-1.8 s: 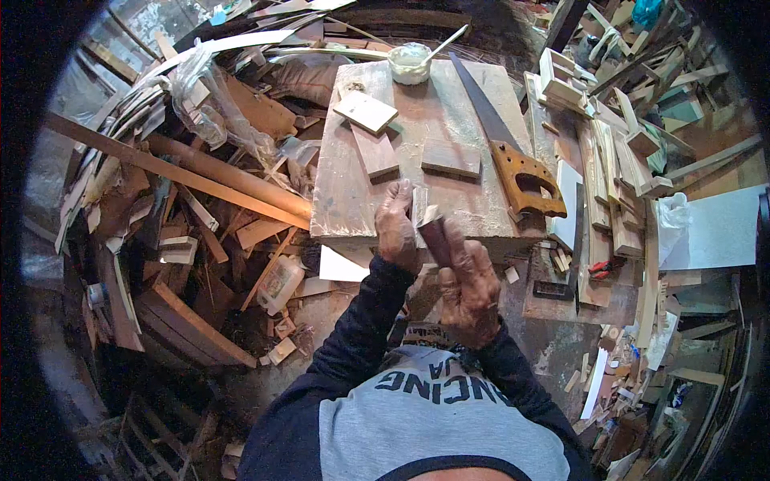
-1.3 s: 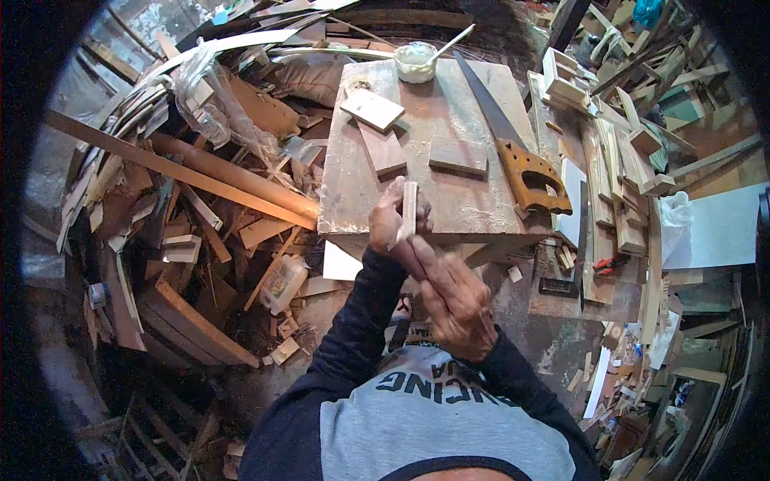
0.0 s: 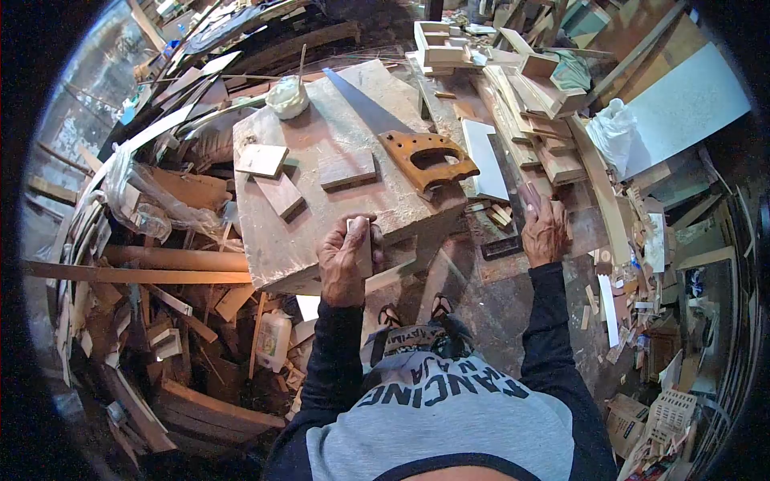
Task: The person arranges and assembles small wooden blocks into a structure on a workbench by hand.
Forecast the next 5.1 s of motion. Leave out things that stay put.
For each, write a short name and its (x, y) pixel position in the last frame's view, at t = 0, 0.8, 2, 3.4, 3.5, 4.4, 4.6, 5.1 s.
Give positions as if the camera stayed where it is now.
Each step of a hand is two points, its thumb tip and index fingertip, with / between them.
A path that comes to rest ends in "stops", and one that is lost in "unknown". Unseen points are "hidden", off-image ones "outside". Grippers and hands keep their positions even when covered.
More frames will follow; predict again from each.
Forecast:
small flat plywood piece: (361, 244) (432, 207) (593, 129) (597, 127) (597, 128) (613, 91) (581, 78) (565, 78)
left hand: (356, 217)/(366, 215) (430, 187)/(426, 166) (507, 33)/(501, 50) (529, 25)/(519, 52) (530, 22)/(522, 52) (528, 89)/(524, 95) (532, 95)/(525, 100) (528, 108)/(520, 109)
right hand: (532, 208)/(543, 197) (525, 201)/(523, 197) (601, 129)/(585, 129) (603, 125)/(588, 120) (603, 126)/(588, 121) (618, 89)/(604, 90) (587, 72)/(576, 78) (573, 73)/(565, 82)

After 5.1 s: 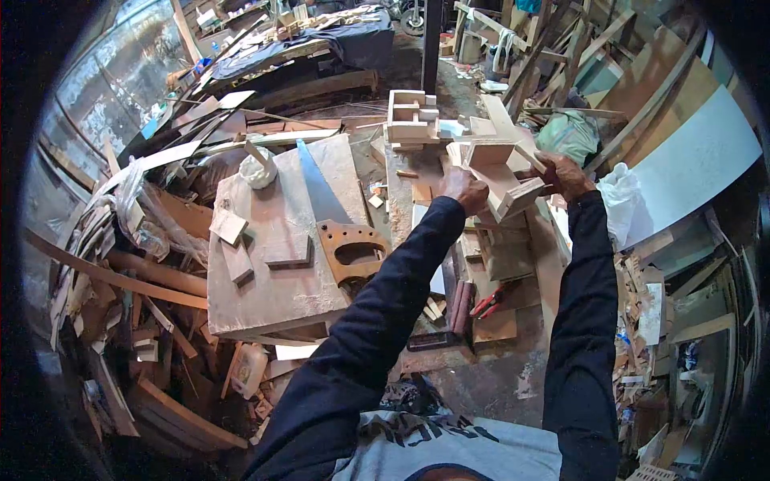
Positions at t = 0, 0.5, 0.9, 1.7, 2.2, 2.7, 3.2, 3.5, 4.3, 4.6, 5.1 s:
small flat plywood piece: (529, 158) (537, 158) (539, 157) (300, 193) (234, 277) (224, 275) (237, 285) (236, 286) (238, 286) stops
U-shaped plywood assembly: (500, 178) (507, 175) (507, 169) (264, 250) (234, 318) (242, 305) (234, 310) (228, 312) (236, 307) stops
left hand: (480, 195)/(471, 197) (493, 181)/(475, 183) (493, 179)/(476, 176) (263, 273)/(237, 265) (243, 332)/(229, 338) (257, 331)/(240, 331) (235, 343)/(217, 339) (218, 341)/(196, 334) (236, 321)/(203, 293) stops
right hand: (538, 151)/(530, 162) (550, 153)/(536, 159) (551, 154)/(538, 158) (309, 193)/(303, 193) (226, 276)/(241, 274) (227, 282)/(236, 269) (243, 290)/(245, 278) (243, 283)/(238, 263) (246, 284)/(246, 275) (244, 284)/(247, 278) (255, 282)/(261, 258)

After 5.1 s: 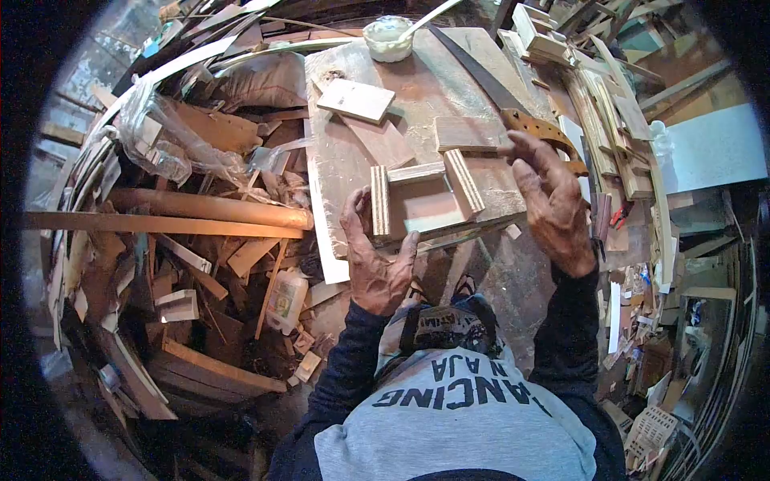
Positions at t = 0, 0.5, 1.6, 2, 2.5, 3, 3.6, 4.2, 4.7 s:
small flat plywood piece: (415, 173) (415, 173) (429, 159) (428, 152) (424, 150) (426, 149) (427, 148) (425, 161) (428, 170)
left hand: (417, 234)/(362, 187) (415, 233)/(354, 188) (406, 160)/(412, 115) (406, 148)/(412, 104) (411, 148)/(409, 99) (414, 146)/(409, 101) (412, 147)/(409, 100) (406, 156)/(409, 117) (409, 157)/(411, 140)
right hand: (518, 163)/(513, 134) (508, 221)/(513, 179) (503, 221)/(501, 181) (499, 224)/(500, 187) stops

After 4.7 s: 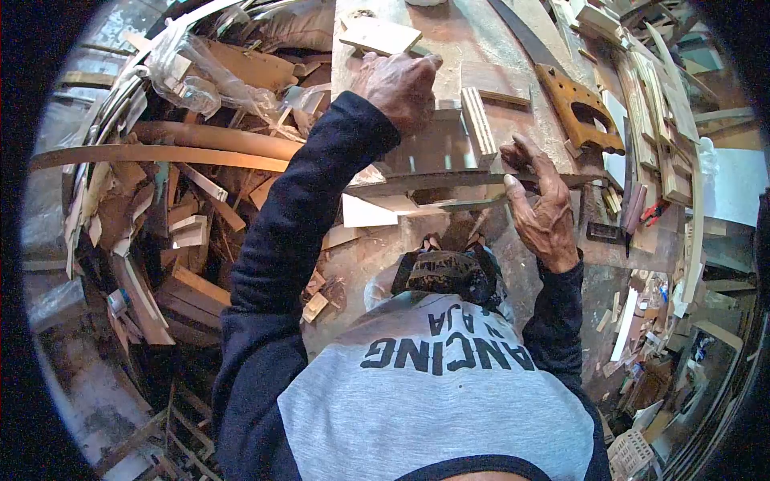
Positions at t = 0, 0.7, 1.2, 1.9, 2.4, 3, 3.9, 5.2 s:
small flat plywood piece: (443, 108) (446, 107) (449, 106) (426, 111) (426, 111) (445, 106) (440, 109) (446, 107)
left hand: (423, 93)/(429, 76) (425, 97)/(426, 92) (430, 93)/(438, 80) (347, 94)/(333, 51) (382, 181)/(324, 106) (419, 111)/(416, 102) (418, 88)/(417, 91) (422, 107)/(415, 107)

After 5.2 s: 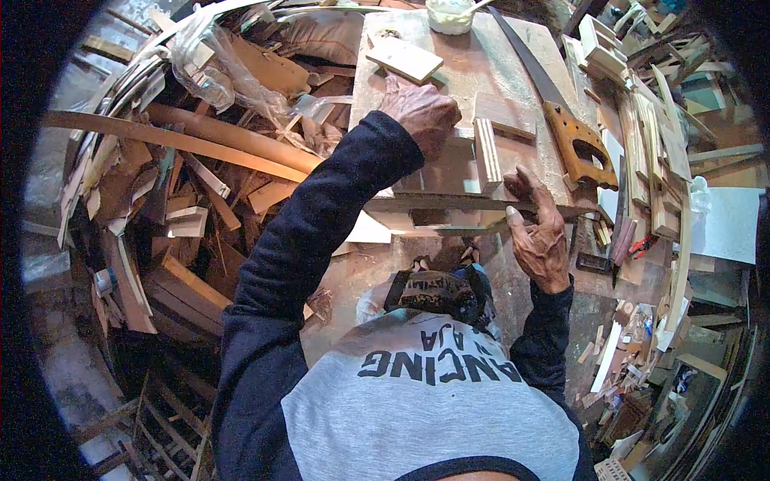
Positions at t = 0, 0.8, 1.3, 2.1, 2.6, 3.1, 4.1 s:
small flat plywood piece: (461, 133) (465, 131) (465, 131) (463, 132) (453, 145) (448, 157) (493, 198)
U-shaped plywood assembly: (450, 166) (450, 166) (450, 166) (446, 167) (452, 183) (454, 190) (528, 223)
left hand: (438, 131)/(432, 130) (444, 126)/(439, 125) (445, 126)/(440, 124) (447, 120)/(457, 111) (441, 134)/(449, 116) (445, 153)/(448, 125) (502, 224)/(493, 192)

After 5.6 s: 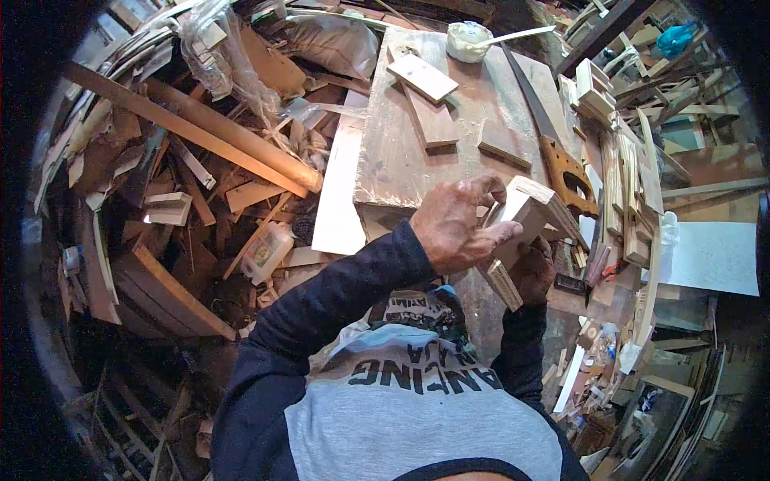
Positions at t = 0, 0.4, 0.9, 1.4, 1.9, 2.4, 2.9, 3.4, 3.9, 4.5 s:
small flat plywood piece: (508, 214) (498, 211) (481, 216) (489, 201) (489, 198) (491, 204) (488, 196) (485, 194) (482, 191) (468, 182)
U-shaped plywood assembly: (525, 240) (520, 240) (505, 239) (512, 222) (513, 221) (510, 229) (504, 224) (503, 222) (499, 217) (485, 208)
left hand: (513, 231)/(495, 202) (507, 225)/(492, 194) (493, 216)/(480, 179) (496, 204)/(468, 170) (494, 204)/(472, 177) (497, 208)/(478, 168) (493, 204)/(477, 164) (490, 202)/(477, 163) (485, 199)/(479, 172) (476, 184)/(459, 156)
right hand: (538, 252)/(534, 236) (528, 250)/(523, 222) (524, 251)/(517, 222) (532, 237)/(515, 229) (535, 233)/(518, 225) (530, 238)/(516, 223) (518, 234)/(513, 215) (518, 229)/(510, 216) (514, 226)/(507, 217) (497, 223)/(492, 210)

